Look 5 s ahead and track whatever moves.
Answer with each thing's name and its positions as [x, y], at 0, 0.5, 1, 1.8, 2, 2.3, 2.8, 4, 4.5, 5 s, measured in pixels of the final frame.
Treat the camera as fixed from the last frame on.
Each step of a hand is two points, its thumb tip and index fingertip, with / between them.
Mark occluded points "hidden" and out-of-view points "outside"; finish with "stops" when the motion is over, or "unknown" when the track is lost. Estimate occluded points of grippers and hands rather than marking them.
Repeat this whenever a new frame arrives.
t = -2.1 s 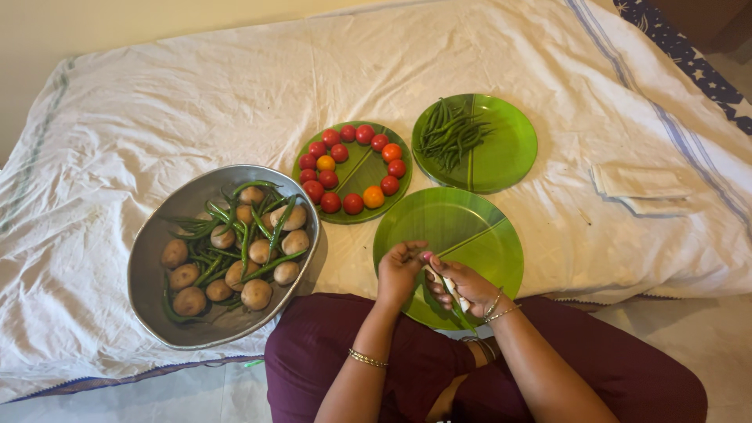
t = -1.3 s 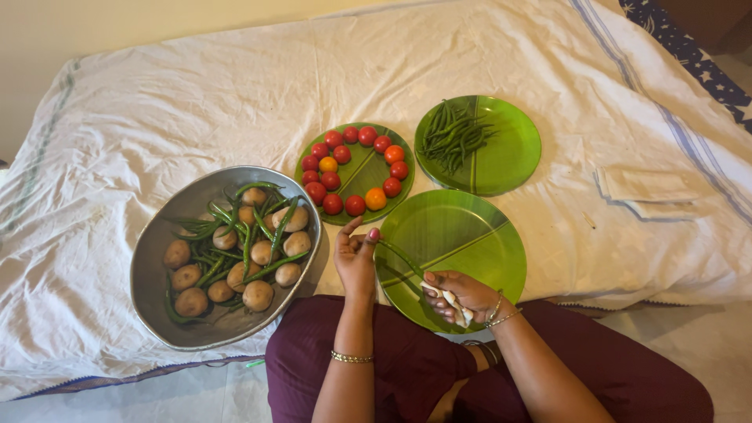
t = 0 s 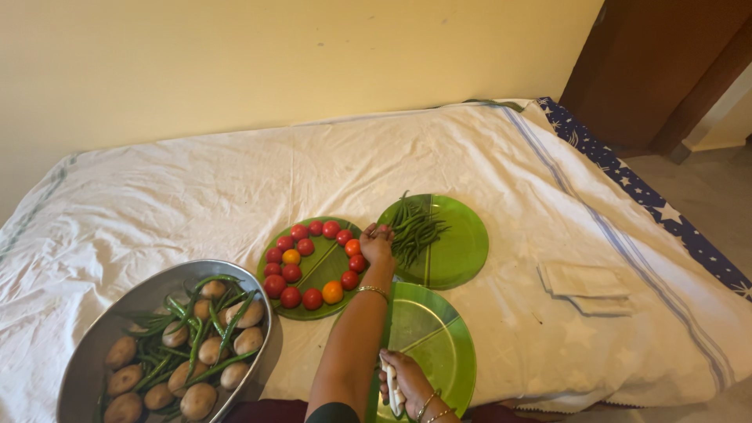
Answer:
small white wiping cloth: [392, 385] [393, 388] [384, 389] [391, 396] [391, 398] [389, 400] [389, 398] [387, 401] [384, 401] [406, 369]
large brown potato: [244, 314] [244, 314] [244, 314] [244, 314] [244, 314] [244, 314] [244, 314] [248, 312] [250, 291] [356, 366]
long green chili: [234, 323] [234, 323] [234, 323] [234, 323] [234, 323] [233, 325] [212, 317] [195, 327] stops
left hand: [384, 222]/[373, 219] [392, 229]/[387, 223] [321, 262]/[313, 252] [224, 351]/[211, 344] [226, 350]/[211, 344] [229, 351]/[216, 349] [211, 345]/[205, 343] [256, 331]/[237, 308] [256, 307]/[236, 281] [327, 352]/[362, 357]
right hand: [384, 351]/[383, 365] [383, 350]/[382, 366] [375, 354]/[376, 372] [380, 359]/[381, 375] [380, 361]/[382, 377] [378, 363]/[380, 380] [378, 363]/[381, 380] [375, 363]/[378, 382] [372, 367]/[373, 383] [412, 342]/[403, 347]

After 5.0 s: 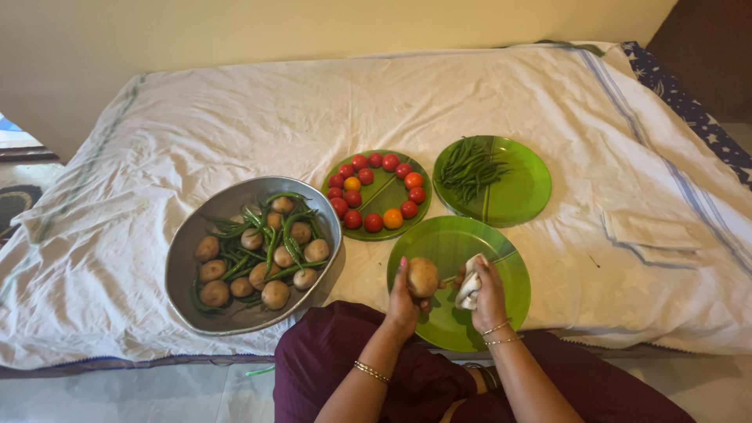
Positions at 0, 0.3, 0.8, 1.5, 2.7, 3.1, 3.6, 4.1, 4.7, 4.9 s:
small white wiping cloth: [471, 283] [451, 288] [449, 280] [485, 275] [480, 275] [466, 273] [484, 276] [463, 284] [477, 276] [466, 268]
large brown potato: [422, 277] [449, 277] [457, 283] [468, 290] [463, 286] [456, 285] [469, 286] [451, 279] [462, 284] [458, 280]
left hand: [401, 260]/[431, 268] [430, 268]/[449, 276] [440, 279]/[454, 285] [473, 299]/[468, 290] [451, 273]/[452, 271] [443, 268]/[441, 274] [469, 290]/[462, 279] [435, 263]/[436, 251] [475, 301]/[449, 262] [463, 291]/[448, 260]
right hand: [479, 259]/[468, 264] [453, 278]/[450, 255] [443, 272]/[443, 265] [490, 252]/[483, 268] [481, 255]/[476, 264] [456, 265]/[450, 262] [491, 257]/[483, 267] [460, 264]/[445, 256] [479, 254]/[470, 260] [469, 260]/[455, 256]

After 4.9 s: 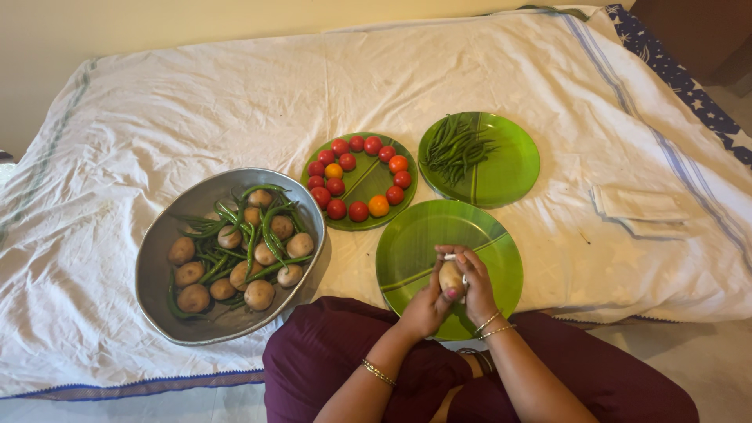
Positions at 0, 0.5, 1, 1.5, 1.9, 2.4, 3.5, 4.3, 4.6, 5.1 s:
small white wiping cloth: [457, 266] [478, 273] [456, 295] [467, 293] [469, 297] [461, 300] hidden [444, 304] [446, 310] [469, 276]
large brown potato: [450, 277] [461, 282] [447, 270] [457, 279] [456, 281] [448, 281] [440, 277] [428, 273] [438, 269] [455, 290]
left hand: [456, 289]/[438, 256] [469, 300]/[453, 264] [437, 272]/[427, 248] [459, 292]/[452, 262] [439, 275]/[447, 266] [428, 265]/[432, 261] [457, 287]/[429, 272] [403, 258]/[407, 263] [438, 270]/[431, 253] [463, 296]/[455, 275]
right hand: [461, 257]/[445, 253] [489, 242]/[481, 263] [458, 251]/[445, 250] [472, 245]/[466, 258] [478, 244]/[468, 261] [464, 249]/[447, 261] [461, 255]/[446, 262] [433, 275]/[421, 251] [445, 268]/[433, 254] [476, 250]/[467, 273]

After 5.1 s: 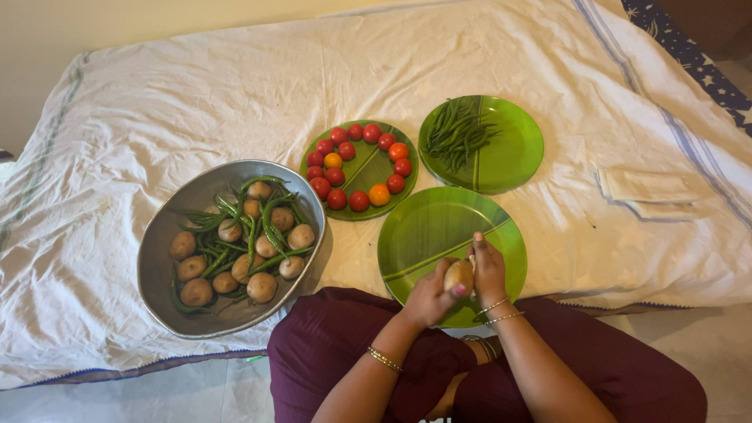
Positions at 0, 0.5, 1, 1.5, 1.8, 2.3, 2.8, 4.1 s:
small white wiping cloth: [472, 263] [460, 287] [450, 278] hidden hidden hidden hidden hidden
large brown potato: [458, 277] [443, 271] [436, 260] [439, 258] [442, 273] stops
left hand: [466, 283]/[458, 262] [422, 254]/[439, 256] [409, 240]/[427, 242] [424, 252]/[438, 233] [433, 255]/[448, 250] [433, 258]/[440, 244] [432, 255]/[441, 243] [431, 250]/[428, 254]
right hand: [480, 236]/[471, 259] [460, 244]/[442, 246] [420, 278]/[433, 237] [428, 269]/[441, 236] [450, 251]/[451, 254] [442, 258]/[441, 255] stops

